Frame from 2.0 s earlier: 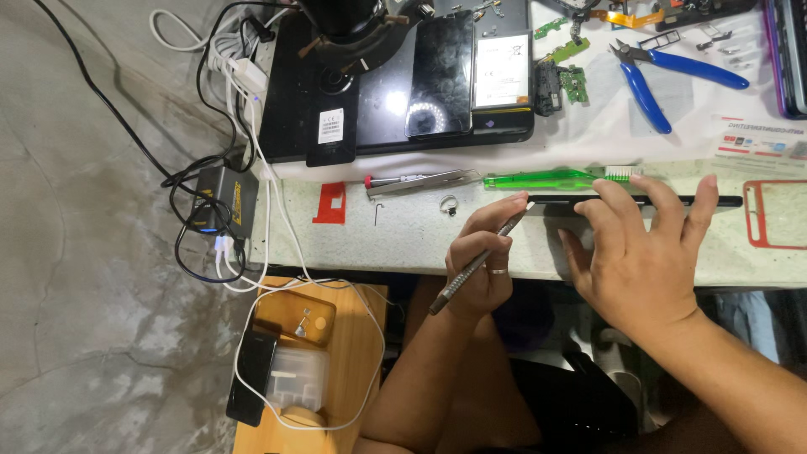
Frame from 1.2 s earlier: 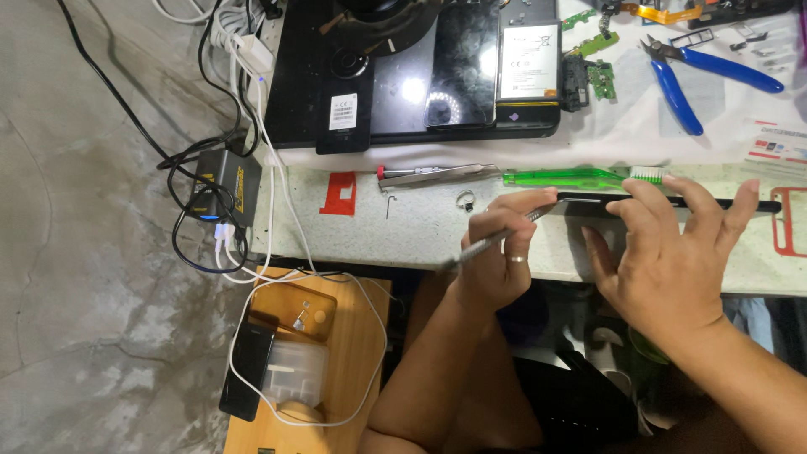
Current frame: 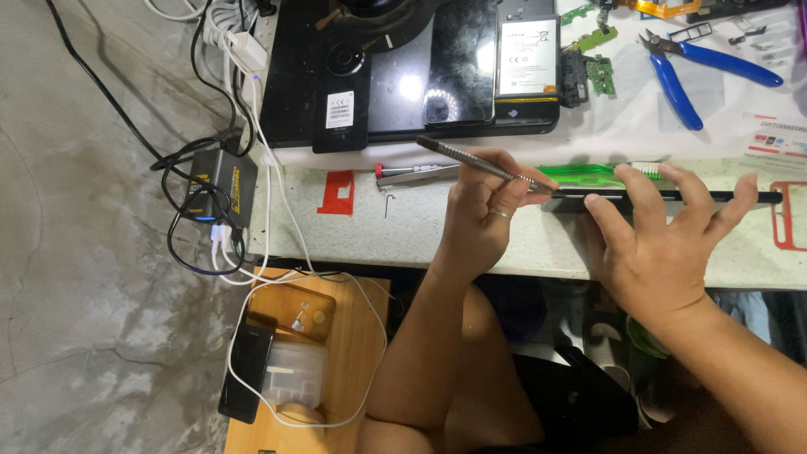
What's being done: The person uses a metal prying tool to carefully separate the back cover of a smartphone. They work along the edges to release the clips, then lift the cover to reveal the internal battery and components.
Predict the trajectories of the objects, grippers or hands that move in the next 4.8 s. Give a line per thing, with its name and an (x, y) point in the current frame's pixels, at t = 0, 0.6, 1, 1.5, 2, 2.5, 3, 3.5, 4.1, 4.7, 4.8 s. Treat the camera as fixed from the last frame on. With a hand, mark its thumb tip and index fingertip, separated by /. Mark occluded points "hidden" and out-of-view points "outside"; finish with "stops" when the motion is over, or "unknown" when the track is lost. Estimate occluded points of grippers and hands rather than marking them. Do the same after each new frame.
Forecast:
black smartphone: (664, 199) (690, 214) (745, 196) (805, 190) outside outside outside outside outside outside outside
metal prying tool: (485, 165) (530, 192) (570, 189) (616, 196) (695, 229) (709, 249) (711, 187) outside outside outside outside
left hand: (523, 176)/(515, 162) (558, 201)/(556, 187) (612, 191)/(608, 178) (662, 189)/(660, 177) (746, 207)/(741, 201) (749, 214)/(755, 213) (759, 188)/(762, 166) outside outside outside outside
right hand: (607, 218)/(595, 208) (626, 231)/(625, 227) (675, 212)/(676, 206) (683, 218)/(730, 188) (715, 217)/(764, 190) (722, 218)/(773, 190) (735, 225)/(796, 188) outside outside outside outside

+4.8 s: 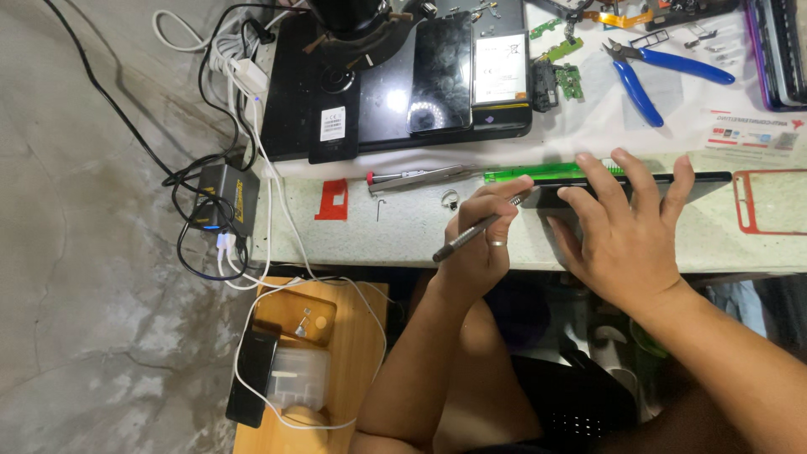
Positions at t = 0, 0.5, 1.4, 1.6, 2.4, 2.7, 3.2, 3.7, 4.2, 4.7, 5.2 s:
black smartphone: (628, 188) (597, 154) (726, 199) (729, 195) outside outside (633, 176) (639, 124) (705, 209) (649, 173) (629, 212)
metal prying tool: (480, 228) (459, 165) (582, 261) (585, 229) (623, 206) (545, 189) (515, 177) (498, 157) (482, 150) (470, 132) (489, 145)
left hand: (509, 212)/(506, 207) (490, 160)/(483, 151) (603, 224)/(616, 227) (611, 211)/(626, 213) (678, 225)/(677, 210) (589, 178)/(579, 154) (544, 165)/(534, 152) (532, 144)/(520, 131) (524, 140)/(514, 129) (506, 121)/(498, 116) (533, 135)/(518, 125)
right hand: (557, 221)/(570, 192) (534, 190)/(543, 160) (637, 226)/(658, 197) (647, 221)/(661, 193) (740, 252)/(749, 219) outside (629, 154)/(640, 115) (619, 180)/(671, 69) (802, 155)/(629, 164) (721, 138)/(585, 135) (660, 198)/(586, 171)

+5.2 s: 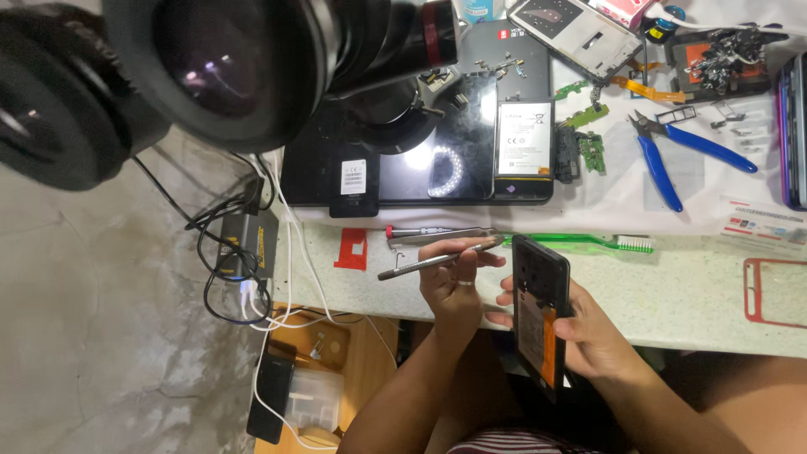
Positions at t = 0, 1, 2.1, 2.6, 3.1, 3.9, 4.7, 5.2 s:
black smartphone: (540, 317) (646, 326) (656, 299) (645, 302) (641, 300) (631, 299) (643, 312) (645, 316)
metal prying tool: (439, 260) (499, 323) (485, 248) (480, 248) (484, 236) (398, 246) (435, 235) (439, 231)
left hand: (470, 257)/(462, 244) (586, 361)/(572, 349) (540, 286)/(518, 254) (536, 293)/(515, 276) (533, 280)/(515, 263) (404, 270)/(408, 258) (417, 265)/(423, 254) (421, 266)/(425, 259)
right hand: (554, 319)/(519, 270) (626, 349)/(682, 299) (602, 312)/(628, 277) (598, 314)/(623, 300) (599, 316)/(613, 311) (595, 318)/(620, 308) (603, 322)/(626, 310) (605, 326)/(628, 312)

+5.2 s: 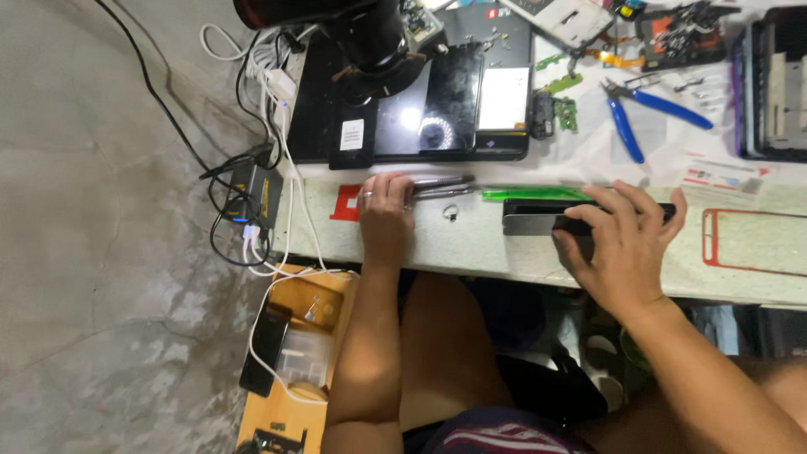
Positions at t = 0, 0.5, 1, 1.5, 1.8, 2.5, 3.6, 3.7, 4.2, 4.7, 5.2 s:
black smartphone: (589, 218) (585, 222) (582, 215) (544, 214) (564, 201) (603, 196) (617, 217) (614, 224) (596, 272) (599, 282) (573, 284)
left hand: (405, 190)/(407, 181) (415, 193)/(414, 174) (509, 215)/(510, 195) (496, 203)/(516, 171) (530, 268)/(544, 158) (594, 277)/(595, 181) (575, 290)/(579, 199) (575, 292)/(579, 201) (576, 290)/(580, 213) (574, 282)/(580, 217) (575, 266)/(579, 218)
right hand: (558, 233)/(573, 214) (558, 235)/(572, 216) (559, 236)/(571, 210) (545, 255)/(569, 185) (553, 247)/(590, 174) (585, 242)/(605, 172) (599, 273)/(605, 212) (597, 282)/(618, 206) (581, 311)/(612, 230) (590, 312)/(617, 235) (579, 311)/(583, 265)

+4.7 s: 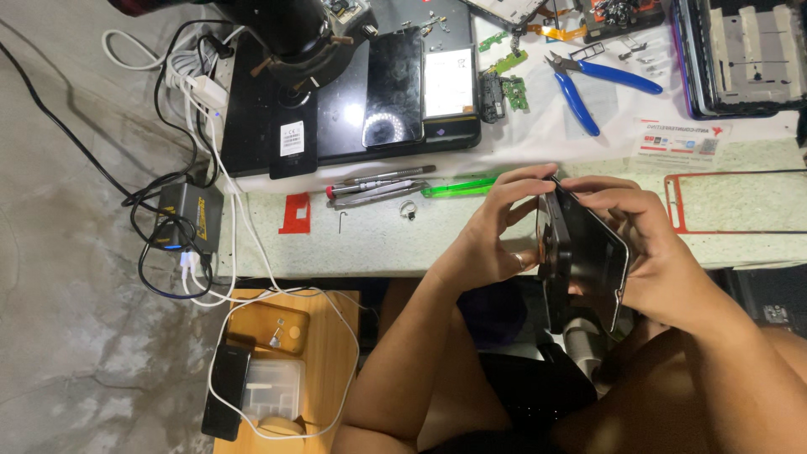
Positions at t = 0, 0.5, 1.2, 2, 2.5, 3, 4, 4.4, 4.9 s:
black smartphone: (577, 257) (550, 263) (604, 192) (629, 164) (624, 161) (615, 152) (588, 142) (594, 149) (596, 154)
left hand: (551, 262)/(548, 187) (549, 244)/(546, 189) (555, 267)/(560, 172) (551, 236)/(559, 201) (546, 223)/(557, 210) (537, 215)/(547, 193) (498, 191)/(525, 173) (503, 191)/(529, 176) (506, 193)/(535, 180)
right hand: (572, 292)/(590, 202) (560, 292)/(557, 240) (586, 251)/(607, 187) (634, 164)/(619, 179) (634, 155)/(619, 179) (626, 146)/(617, 155) (589, 139)/(667, 108) (597, 141)/(676, 103) (601, 141)/(678, 103)

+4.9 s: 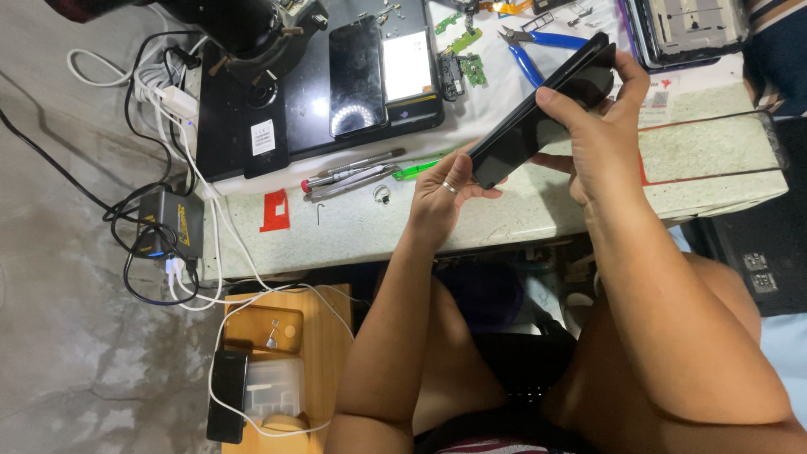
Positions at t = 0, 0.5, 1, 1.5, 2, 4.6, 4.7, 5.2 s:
black smartphone: (542, 112) (539, 117) (542, 117) (547, 109) (541, 108) (544, 131) (552, 136) (573, 138)
left hand: (463, 159)/(491, 146) (469, 165)/(494, 151) (492, 184)/(498, 161) (493, 190)/(496, 162) (494, 194)/(496, 161) (526, 366)/(526, 352) (381, 227)/(374, 221) (332, 185)/(325, 179)
right hand: (544, 98)/(613, 56) (550, 95)/(604, 60) (562, 93)/(597, 64) (559, 105)/(602, 45) (550, 103)/(585, 55) (562, 130)/(559, 119) (563, 128)/(561, 120) (590, 133)/(588, 124)

